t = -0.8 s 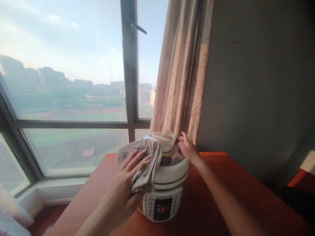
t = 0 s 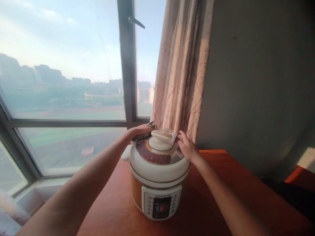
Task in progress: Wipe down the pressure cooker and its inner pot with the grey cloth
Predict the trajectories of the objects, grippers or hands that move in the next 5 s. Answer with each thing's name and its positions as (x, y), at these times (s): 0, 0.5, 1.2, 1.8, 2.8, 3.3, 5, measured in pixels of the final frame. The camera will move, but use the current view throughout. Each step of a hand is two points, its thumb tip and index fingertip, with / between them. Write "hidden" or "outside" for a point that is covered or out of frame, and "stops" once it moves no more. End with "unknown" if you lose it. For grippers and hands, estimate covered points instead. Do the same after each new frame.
grey cloth: (144, 134) (168, 124) (159, 126) (136, 135) (167, 168) (175, 155) hidden
left hand: (156, 132)/(154, 132) (170, 123)/(169, 129) (161, 130)/(159, 132) (137, 142)/(141, 134) (189, 209)/(196, 174) (207, 184)/(208, 168) (130, 148)/(131, 141)
right hand: (179, 140)/(179, 131) (180, 141)/(178, 131) (180, 141)/(180, 131) (179, 139)/(178, 132) (184, 140)/(182, 129) (194, 153)/(186, 149) unknown

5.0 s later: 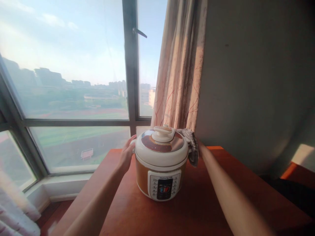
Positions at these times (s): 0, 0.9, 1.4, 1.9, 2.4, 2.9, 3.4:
grey cloth: hidden (191, 167) (193, 153) (194, 171) (189, 146) (190, 141) (193, 159)

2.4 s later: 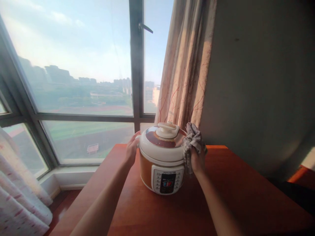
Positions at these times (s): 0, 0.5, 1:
grey cloth: (192, 143) (194, 138) (196, 156)
right hand: (192, 144)/(191, 140) (197, 120)/(194, 121) (200, 148)/(189, 143)

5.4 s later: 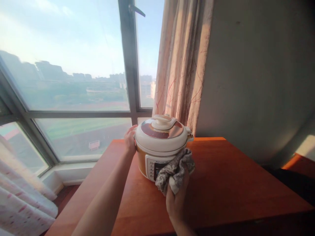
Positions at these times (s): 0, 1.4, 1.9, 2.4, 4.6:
grey cloth: (175, 170) hidden (193, 147) (187, 170) hidden

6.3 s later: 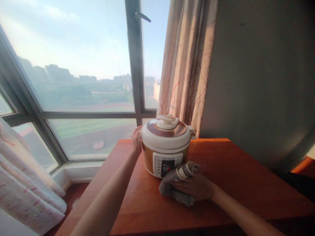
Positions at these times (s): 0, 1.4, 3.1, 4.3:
grey cloth: (177, 182) (162, 182) hidden (183, 188)
right hand: (188, 196)/(172, 188) (165, 201)/(149, 185) unknown

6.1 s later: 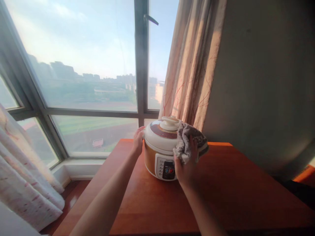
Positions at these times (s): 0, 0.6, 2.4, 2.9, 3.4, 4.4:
grey cloth: (188, 142) (167, 164) (127, 159) hidden hidden (150, 153)
right hand: (177, 153)/(185, 139) (168, 186)/(158, 173) (139, 142)/(137, 134) (169, 116)/(165, 115) (166, 119)/(165, 117) (166, 119)/(165, 116)

